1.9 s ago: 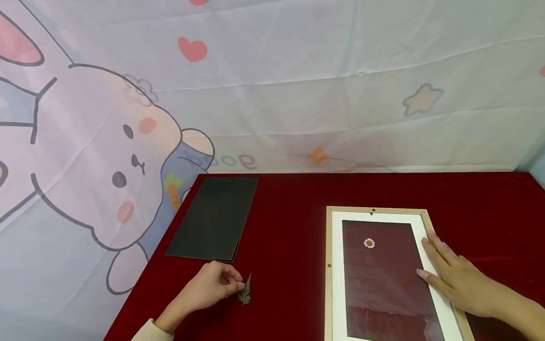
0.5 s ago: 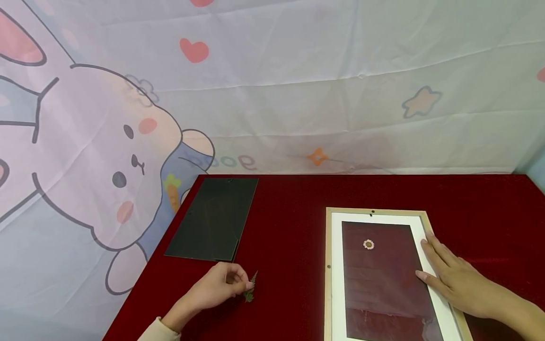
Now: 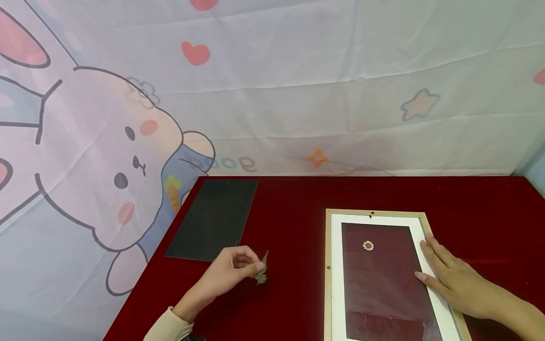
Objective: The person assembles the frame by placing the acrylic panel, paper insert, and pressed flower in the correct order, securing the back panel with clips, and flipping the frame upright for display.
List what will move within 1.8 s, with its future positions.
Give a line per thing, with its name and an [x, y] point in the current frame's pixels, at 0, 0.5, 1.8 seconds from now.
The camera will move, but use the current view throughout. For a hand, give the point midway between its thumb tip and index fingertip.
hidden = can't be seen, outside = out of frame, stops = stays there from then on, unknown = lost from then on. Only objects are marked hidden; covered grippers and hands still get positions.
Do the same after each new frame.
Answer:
green pressed fern leaf: [261, 271] [285, 258] hidden
left hand: [262, 260] [283, 247] unknown

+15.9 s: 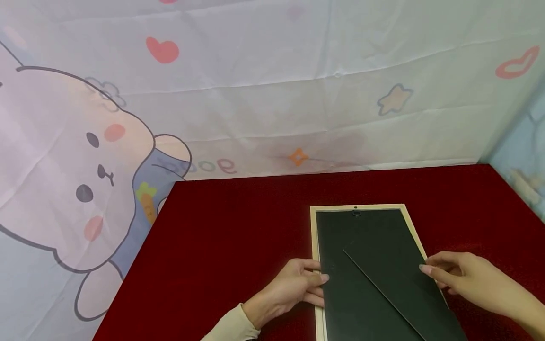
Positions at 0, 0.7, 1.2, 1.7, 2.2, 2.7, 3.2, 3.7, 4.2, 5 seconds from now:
left hand: [321, 265] [320, 264] [319, 268] [319, 302] [319, 310] [321, 312] [320, 307] stops
right hand: [411, 258] [417, 296] [420, 301] [418, 304] [421, 310] [422, 311] [418, 310] [419, 310] [403, 278] [396, 266]

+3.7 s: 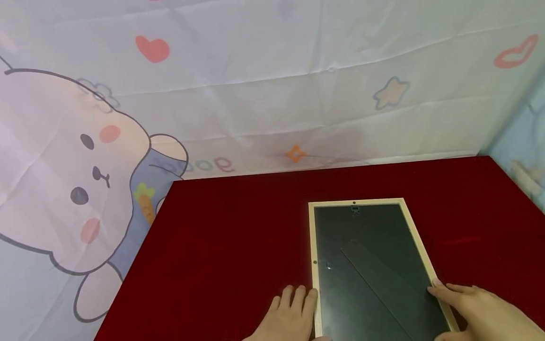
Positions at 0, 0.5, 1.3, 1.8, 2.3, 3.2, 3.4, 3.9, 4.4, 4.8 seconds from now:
left hand: [318, 304] [317, 304] [318, 304] [318, 304] [322, 308] [327, 312] [325, 310] [325, 308] [326, 313] [320, 309]
right hand: [419, 305] [403, 273] [395, 261] [394, 261] [395, 262] [396, 262] [395, 262] [395, 262] [395, 262] [380, 282]

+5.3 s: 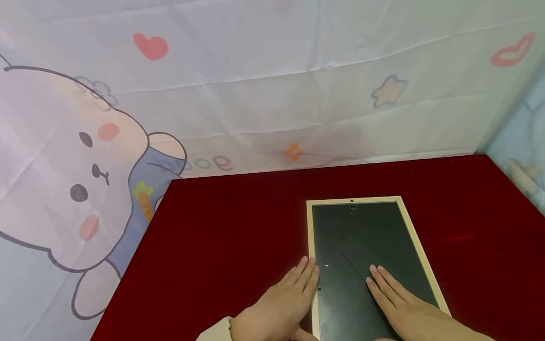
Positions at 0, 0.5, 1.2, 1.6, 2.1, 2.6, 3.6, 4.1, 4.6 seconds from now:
right hand: [360, 301] [358, 299] [358, 307] [358, 298] [392, 238] [395, 227] [388, 236] [389, 236] [399, 237]

